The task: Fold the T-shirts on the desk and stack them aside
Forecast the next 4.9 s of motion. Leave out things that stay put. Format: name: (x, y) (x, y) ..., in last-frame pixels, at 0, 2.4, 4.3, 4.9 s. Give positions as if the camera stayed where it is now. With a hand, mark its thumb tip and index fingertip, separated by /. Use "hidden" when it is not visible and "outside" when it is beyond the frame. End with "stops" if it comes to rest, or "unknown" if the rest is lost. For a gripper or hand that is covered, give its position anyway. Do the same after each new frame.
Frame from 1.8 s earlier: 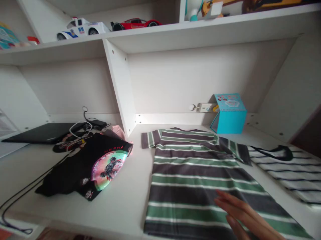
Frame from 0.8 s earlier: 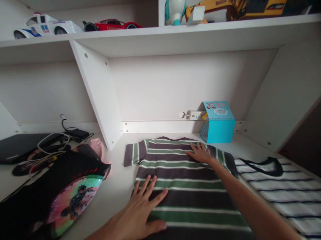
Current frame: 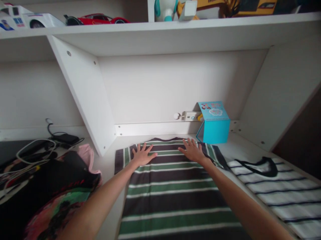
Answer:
green and dark grey striped T-shirt: (172, 183) (190, 191) (195, 194) (179, 201)

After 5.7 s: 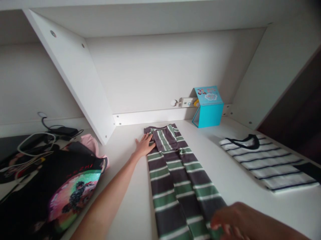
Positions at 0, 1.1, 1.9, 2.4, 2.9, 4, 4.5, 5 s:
green and dark grey striped T-shirt: (177, 175) (175, 164) (174, 168) (182, 181) (191, 190) (178, 142) (187, 171) (199, 171)
left hand: (155, 143)/(153, 135) (158, 130)/(157, 130) (169, 141)/(164, 133) outside/(181, 192) outside/(194, 236) (156, 126)/(157, 122) (155, 156)/(164, 154) (172, 173)/(173, 171)

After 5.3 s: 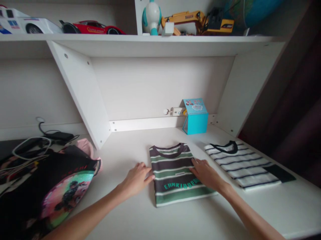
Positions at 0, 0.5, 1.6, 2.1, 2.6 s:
green and dark grey striped T-shirt: (178, 173) (185, 174) hidden hidden (207, 158)
black T-shirt with colorful round print: (48, 187) (48, 187) (48, 187) (44, 199) (52, 198)
left hand: (153, 174)/(153, 171) (165, 168)/(162, 156) outside (48, 185)/(52, 174) (46, 168)/(45, 163)

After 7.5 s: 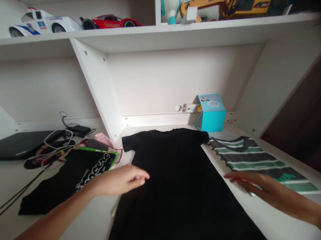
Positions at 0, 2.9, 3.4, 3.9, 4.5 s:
black T-shirt with colorful round print: (176, 183) (189, 172) (188, 170) (188, 170) (187, 167)

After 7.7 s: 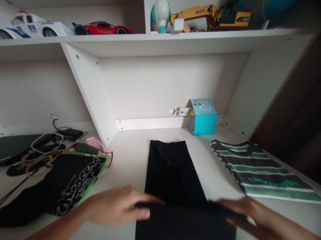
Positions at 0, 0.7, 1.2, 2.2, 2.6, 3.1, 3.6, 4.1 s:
black T-shirt with colorful round print: (173, 193) (173, 165) (171, 163) (172, 167) (172, 168) (175, 142) (174, 166) (179, 167)
left hand: (149, 210)/(162, 201) (156, 143)/(156, 141) (154, 148)/(156, 147) (165, 157)/(165, 148) (156, 141)/(157, 140) (161, 128)/(162, 126) (163, 171)/(170, 162) (160, 163)/(161, 157)

